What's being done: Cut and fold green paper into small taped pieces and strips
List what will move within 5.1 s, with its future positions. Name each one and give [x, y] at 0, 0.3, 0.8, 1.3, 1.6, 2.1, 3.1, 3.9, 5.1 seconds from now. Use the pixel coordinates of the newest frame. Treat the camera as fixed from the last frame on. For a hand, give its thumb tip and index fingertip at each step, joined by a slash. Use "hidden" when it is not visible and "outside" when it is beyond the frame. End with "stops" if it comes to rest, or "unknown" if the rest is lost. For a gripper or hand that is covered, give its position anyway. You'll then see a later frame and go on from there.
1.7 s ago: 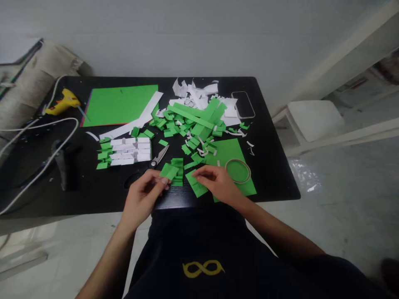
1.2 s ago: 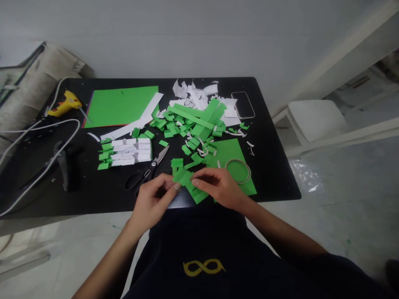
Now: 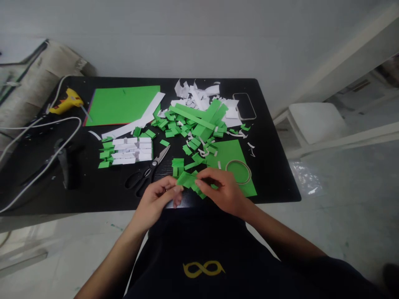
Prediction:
small folded green paper piece: [186, 179] [182, 198] [182, 209] [179, 193] [186, 188] [189, 188] stops
pleated green paper piece: [199, 189] [189, 191] [188, 196] [194, 186] [196, 191] [196, 194] [195, 198] stops
left hand: [182, 186]/[181, 193] [182, 189]/[176, 199] [183, 202]/[176, 208] [174, 187]/[170, 194] [181, 186]/[178, 194] [185, 186]/[182, 195] [186, 186]/[182, 194] [185, 185]/[181, 195] [183, 187]/[181, 194]
right hand: [196, 181]/[194, 185] [196, 199]/[187, 198] [197, 204]/[185, 202] [195, 190]/[194, 182] [195, 186]/[197, 183] [194, 188]/[197, 181] [195, 188]/[191, 184] [196, 188]/[189, 185] [190, 190]/[189, 184]

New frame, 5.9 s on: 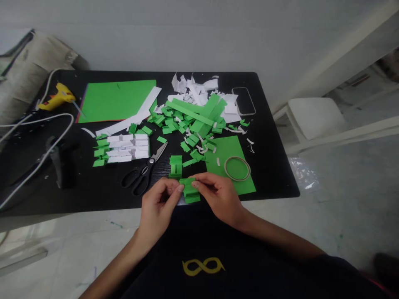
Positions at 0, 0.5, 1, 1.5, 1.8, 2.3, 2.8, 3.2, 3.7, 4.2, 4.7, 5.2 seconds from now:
small folded green paper piece: [188, 185] [189, 187] [189, 188] [189, 185] [189, 185] [190, 184] [191, 185] [191, 193] [191, 197] [192, 194] [193, 192] [196, 185]
pleated green paper piece: [192, 196] [192, 198] [193, 199] [192, 197] [192, 197] [192, 198] [193, 197] [193, 203] [193, 205] [195, 205] [196, 203] [200, 197]
left hand: [181, 187]/[179, 191] [182, 188]/[181, 192] [182, 188]/[182, 186] [183, 185]/[184, 188] [183, 185]/[183, 188] [184, 186]/[184, 189] [184, 187]/[184, 190] [187, 188]/[188, 191] [189, 187]/[189, 194] [189, 186]/[187, 193] [189, 187]/[186, 194] [189, 184]/[190, 179]
right hand: [191, 183]/[187, 180] [188, 184]/[186, 182] [189, 183]/[187, 182] [188, 183]/[192, 183] [188, 183]/[191, 185] [185, 189]/[192, 183] [185, 186]/[191, 185] [184, 193]/[191, 195] [184, 196]/[193, 201] [187, 195]/[197, 199] [188, 189]/[196, 195] [195, 181]/[196, 180]

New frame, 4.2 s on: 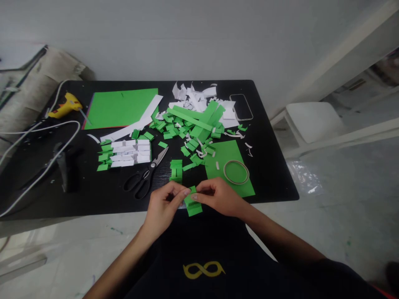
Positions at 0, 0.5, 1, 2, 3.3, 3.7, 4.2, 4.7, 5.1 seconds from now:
small folded green paper piece: [191, 197] [192, 195] [196, 188] [196, 178] stops
pleated green paper piece: [194, 207] [195, 205] [198, 199] [197, 187] stops
black-handled scissors: [148, 172] [148, 172] [148, 172] [148, 172] [146, 178] [149, 168] [163, 173] [176, 188] [175, 189]
roll of white tape: [236, 172] [236, 172] [236, 172] [236, 172] [228, 177] [222, 174] [219, 175] [213, 180] [213, 180]
left hand: [188, 189]/[187, 197] [189, 190]/[186, 197] [189, 188]/[190, 183] [185, 187]/[182, 189] [141, 194]/[137, 190] [145, 188]/[140, 180] [167, 201]/[157, 184] [168, 196]/[166, 191] [166, 197]/[164, 192]
right hand: [187, 198]/[197, 202] [188, 192]/[196, 198] [195, 185]/[195, 184] [199, 178]/[197, 173] [227, 190]/[213, 167] [223, 185]/[213, 160] [216, 191]/[208, 159] [212, 199]/[203, 167] [211, 196]/[203, 166]

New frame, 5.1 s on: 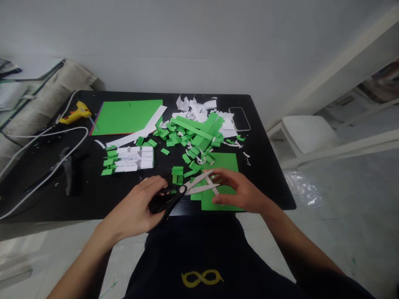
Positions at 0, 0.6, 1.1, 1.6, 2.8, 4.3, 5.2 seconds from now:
black-handled scissors: [177, 194] [173, 186] [169, 189] [173, 190] [150, 181] [148, 178] [148, 178]
roll of white tape: [213, 186] [214, 195] [213, 183] [209, 181] [228, 175] stops
left hand: [167, 202]/[165, 198] [163, 195]/[163, 186] [156, 200]/[155, 198] [158, 200]/[157, 200] [145, 194]/[139, 198] [181, 189]/[180, 198] [178, 188]/[178, 198]
right hand: [211, 202]/[203, 173] [210, 204]/[201, 180] [213, 182]/[205, 167] [208, 205]/[202, 167] [222, 186]/[216, 162] [194, 173]/[191, 170] [193, 158]/[194, 156]

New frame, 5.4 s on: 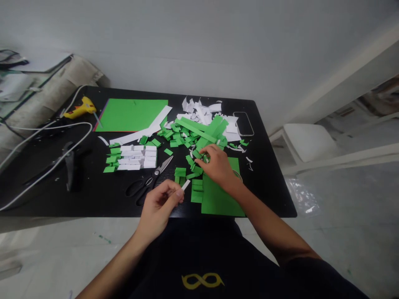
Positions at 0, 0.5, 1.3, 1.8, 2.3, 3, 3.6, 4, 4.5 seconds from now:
short strip of white tape: [186, 185] [181, 178] [183, 170] [194, 179] [194, 179] [194, 179] [194, 179] [193, 180] [194, 183]
small green paper rectangle: [200, 157] [198, 172] [195, 180] [196, 183] stops
left hand: [182, 189]/[181, 198] [181, 185]/[179, 187] [189, 182]/[181, 177] [189, 184]/[190, 190] stops
right hand: [196, 159]/[199, 155] [197, 172]/[202, 170] [192, 183]/[198, 178] [195, 180]/[198, 176] [193, 180]/[197, 177] [192, 182]/[195, 177] [190, 184]/[194, 179] [191, 181]/[193, 180] [194, 182]/[194, 184]

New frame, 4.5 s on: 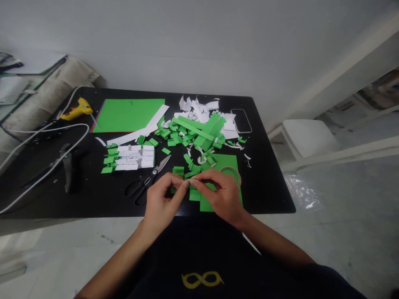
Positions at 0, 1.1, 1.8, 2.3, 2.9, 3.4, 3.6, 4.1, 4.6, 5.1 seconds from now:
black-handled scissors: [149, 178] [149, 178] [149, 178] [149, 178] [149, 178] [151, 177] [151, 177] [162, 179] [174, 188] [177, 194]
roll of white tape: [230, 178] [230, 178] [230, 178] [229, 179] [228, 178] [220, 180] [220, 181] [216, 185] [214, 189] [216, 190]
short strip of white tape: [190, 181] [194, 182] [195, 183] [204, 192] [210, 190] [210, 190] [210, 190] [210, 190] hidden hidden
small green paper rectangle: [190, 183] [194, 185] [195, 186] [205, 195] [210, 195] [210, 195] [210, 195] [210, 195] hidden hidden
left hand: [187, 182]/[186, 189] [187, 183]/[190, 185] [190, 184]/[192, 186] [199, 194]/[199, 202] [191, 186]/[194, 179] [143, 190]/[137, 189] [145, 191]/[139, 192] [153, 195]/[150, 187] [169, 205]/[163, 191] [163, 201]/[165, 192]
right hand: [191, 181]/[191, 182] [197, 182]/[197, 183] [197, 182]/[195, 185] [228, 191]/[221, 165] [225, 186]/[221, 163] [218, 195]/[214, 164] [215, 198]/[212, 164] [212, 201]/[207, 168] [211, 207]/[202, 172] [212, 207]/[202, 172]

